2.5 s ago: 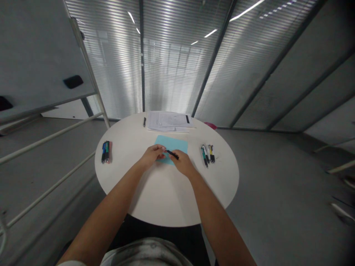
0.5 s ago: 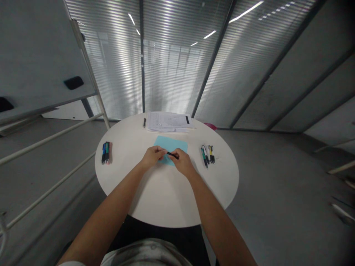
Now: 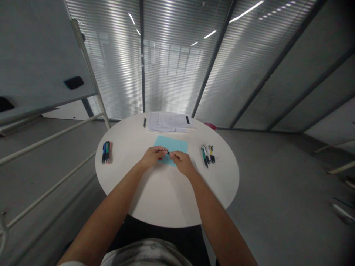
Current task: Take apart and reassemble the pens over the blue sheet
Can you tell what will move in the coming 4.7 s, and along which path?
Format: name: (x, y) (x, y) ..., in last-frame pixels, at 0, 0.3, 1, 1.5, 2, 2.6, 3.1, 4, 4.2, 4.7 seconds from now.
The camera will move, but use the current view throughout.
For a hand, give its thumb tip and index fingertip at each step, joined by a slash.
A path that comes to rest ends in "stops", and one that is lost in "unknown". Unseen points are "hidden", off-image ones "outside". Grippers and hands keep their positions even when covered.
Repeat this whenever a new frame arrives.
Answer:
left hand: (167, 153)/(168, 151) (167, 150)/(167, 150) (166, 152)/(167, 150) (165, 148)/(165, 148) (165, 149)/(166, 148) (163, 148)/(165, 147) (163, 147)/(164, 146) stops

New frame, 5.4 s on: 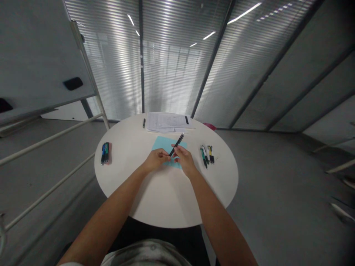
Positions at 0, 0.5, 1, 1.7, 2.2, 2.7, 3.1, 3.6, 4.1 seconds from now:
black pen with silver tip: (176, 145) (181, 149) (184, 149) (191, 152) (189, 154) (189, 154) (189, 155) (188, 155) (199, 153)
left hand: (171, 158)/(168, 157) (169, 156)/(168, 159) (161, 157)/(162, 158) stops
right hand: (176, 148)/(173, 147) (181, 148)/(188, 138) (184, 149)/(192, 139) (189, 146)/(184, 154) (182, 153)/(180, 158) unknown

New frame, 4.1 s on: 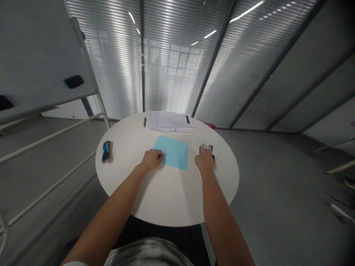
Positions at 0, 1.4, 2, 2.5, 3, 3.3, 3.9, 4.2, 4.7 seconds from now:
black pen with silver tip: (200, 152) (204, 160) stops
pink pen: (112, 151) (112, 151) (112, 151) (122, 139) (139, 144) (146, 146) (152, 144) stops
green and black pen: (107, 151) (107, 151) (107, 151) (99, 154) hidden hidden hidden hidden hidden
black and grey pen: hidden hidden hidden hidden hidden (129, 140) (137, 136) (138, 135) (135, 139)
left hand: (162, 156)/(163, 157) (139, 144)/(134, 139) (137, 147)/(131, 146) (121, 137)/(117, 139) unknown
right hand: (202, 155)/(202, 147) (181, 157)/(178, 155) stops

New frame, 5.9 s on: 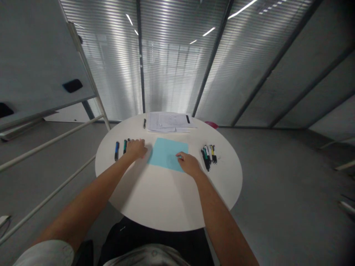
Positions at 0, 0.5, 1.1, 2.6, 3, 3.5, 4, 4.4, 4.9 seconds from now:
pink pen: (143, 143) (136, 145) hidden (168, 150) stops
left hand: (144, 149)/(143, 146) (136, 149)/(135, 146) (135, 149)/(135, 142) (158, 154)/(160, 150) (156, 150)/(156, 149) stops
right hand: (180, 158)/(177, 156) (180, 159)/(177, 156) (180, 158)/(177, 156) (183, 148)/(180, 149) (182, 149)/(180, 150) (184, 149)/(182, 149) (182, 152)/(183, 150) stops

